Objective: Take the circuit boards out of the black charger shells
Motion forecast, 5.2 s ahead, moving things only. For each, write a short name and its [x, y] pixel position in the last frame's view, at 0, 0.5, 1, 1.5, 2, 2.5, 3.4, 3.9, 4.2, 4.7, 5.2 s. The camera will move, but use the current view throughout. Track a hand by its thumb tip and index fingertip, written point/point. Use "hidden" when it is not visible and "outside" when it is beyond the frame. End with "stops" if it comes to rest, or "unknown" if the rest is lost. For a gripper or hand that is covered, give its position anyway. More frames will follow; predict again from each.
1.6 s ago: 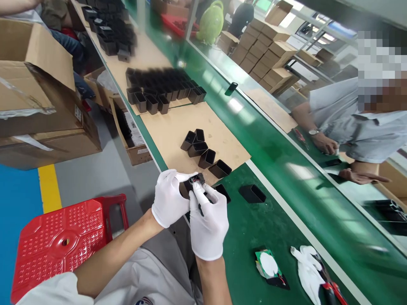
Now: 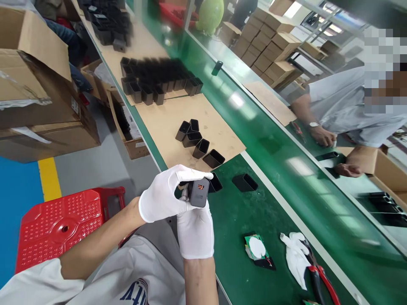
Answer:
black charger shell: [198, 192] [194, 200] [223, 236] [231, 251] [190, 198] [177, 174] [237, 257] [292, 252] [290, 255] [266, 234] [292, 248]
green circuit board with plug: hidden [206, 199] [224, 232] [238, 250] hidden hidden hidden hidden hidden [266, 239] [292, 251]
red-handled pliers: [317, 273] [317, 273] [317, 273] [317, 273] [317, 273] [317, 273] [317, 273] [317, 273] [317, 284] [321, 282] outside
left hand: [198, 198]/[209, 178] [193, 203]/[204, 186] [232, 262]/[225, 225] [224, 248]/[236, 235] [190, 194]/[192, 186] [181, 176]/[178, 166] [235, 265]/[245, 248] [287, 268]/[294, 249] [284, 268]/[293, 250] [260, 240]/[274, 229] [283, 248]/[315, 250]
right hand: [198, 191]/[191, 186] [196, 208]/[210, 208] [255, 250]/[257, 234] [247, 266]/[255, 258] [199, 204]/[196, 199] [185, 176]/[183, 169] outside outside [308, 301]/[319, 302] [324, 290]/[320, 295] outside

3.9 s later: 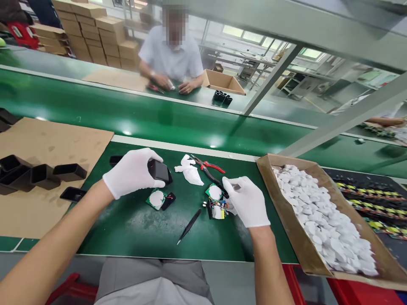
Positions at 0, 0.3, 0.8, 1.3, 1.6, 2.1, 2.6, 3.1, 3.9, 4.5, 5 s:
black charger shell: [159, 171] [166, 172] [161, 172] [163, 167] [165, 168] [167, 172] [171, 175] [170, 176] [157, 166] [154, 165] [153, 162]
green circuit board with plug: hidden hidden [171, 172] [174, 165] [174, 168] [178, 168] [182, 171] [175, 172] [193, 172] stops
red-handled pliers: [209, 169] [207, 166] [209, 163] [206, 177] [203, 177] [199, 181] [203, 182] [196, 183] [218, 179] [232, 181] [234, 175]
left hand: [162, 184]/[162, 167] [168, 183]/[168, 166] [160, 180]/[164, 164] [165, 171]/[170, 155] [166, 170]/[172, 155] [165, 173]/[175, 159] [165, 178]/[177, 162] [162, 176]/[168, 174] [165, 176]/[159, 166] [164, 173]/[161, 157] [157, 210]/[164, 184]
right hand: [225, 179]/[224, 185] [210, 179]/[213, 174] [210, 165]/[213, 169] [208, 178]/[214, 189] [205, 178]/[211, 188] [201, 182]/[208, 187] [200, 181]/[199, 181] [193, 187]/[204, 183] [217, 176]/[230, 184] [229, 177]/[245, 190] [226, 197]/[225, 184]

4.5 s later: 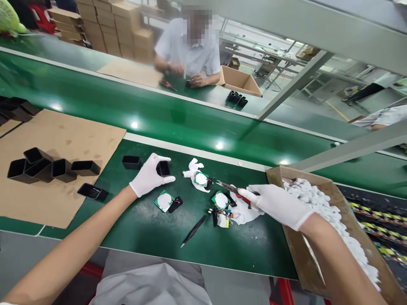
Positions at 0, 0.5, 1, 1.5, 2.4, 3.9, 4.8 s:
black charger shell: [163, 169] [163, 166] [163, 166] [163, 166] [139, 160] hidden hidden
green circuit board with plug: [165, 202] [165, 202] [158, 193] [148, 192] stops
black charger shell: [92, 192] [92, 192] [92, 192] [92, 192] [122, 168] hidden hidden
left hand: [173, 177]/[171, 161] [164, 213]/[173, 190] [156, 186]/[158, 191] [114, 188]/[90, 179] [130, 174]/[122, 158] outside/[32, 136] outside
right hand: [237, 188]/[253, 204] [232, 207]/[232, 193] [220, 205]/[217, 195] [183, 177]/[179, 158] [141, 171]/[122, 148] [74, 180]/[56, 146] outside

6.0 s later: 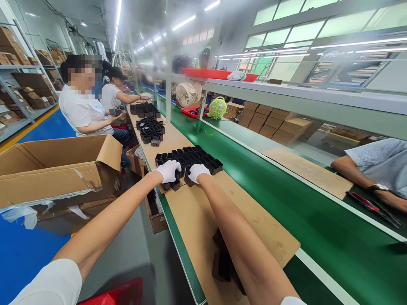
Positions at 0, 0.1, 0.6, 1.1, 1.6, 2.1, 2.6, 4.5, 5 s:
bunch of black charger shells: [191, 178] [193, 179] [281, 224] outside outside stops
black charger shell: [173, 181] [174, 181] [176, 184] outside outside hidden hidden hidden hidden
left hand: [180, 176]/[180, 170] [180, 176]/[180, 170] [185, 174]/[186, 169] outside outside unknown
right hand: [186, 176]/[190, 171] [189, 177]/[192, 173] [274, 232]/[279, 232] outside unknown

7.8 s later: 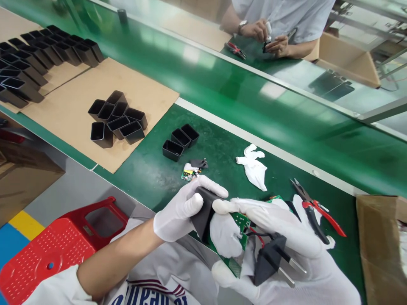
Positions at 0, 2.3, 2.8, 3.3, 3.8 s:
green circuit board with plug: [229, 235] hidden hidden [224, 232] [220, 228]

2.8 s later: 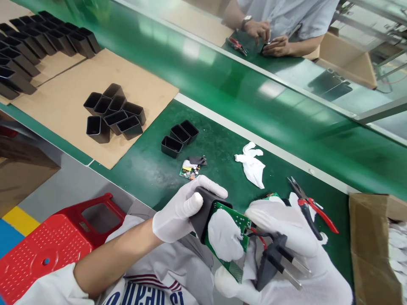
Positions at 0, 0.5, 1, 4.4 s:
black charger shell: [207, 214] [206, 213] [205, 212] [186, 179]
left hand: [203, 192]/[220, 201] [203, 191]/[220, 200] [202, 190]/[220, 199] [211, 200]/[177, 156]

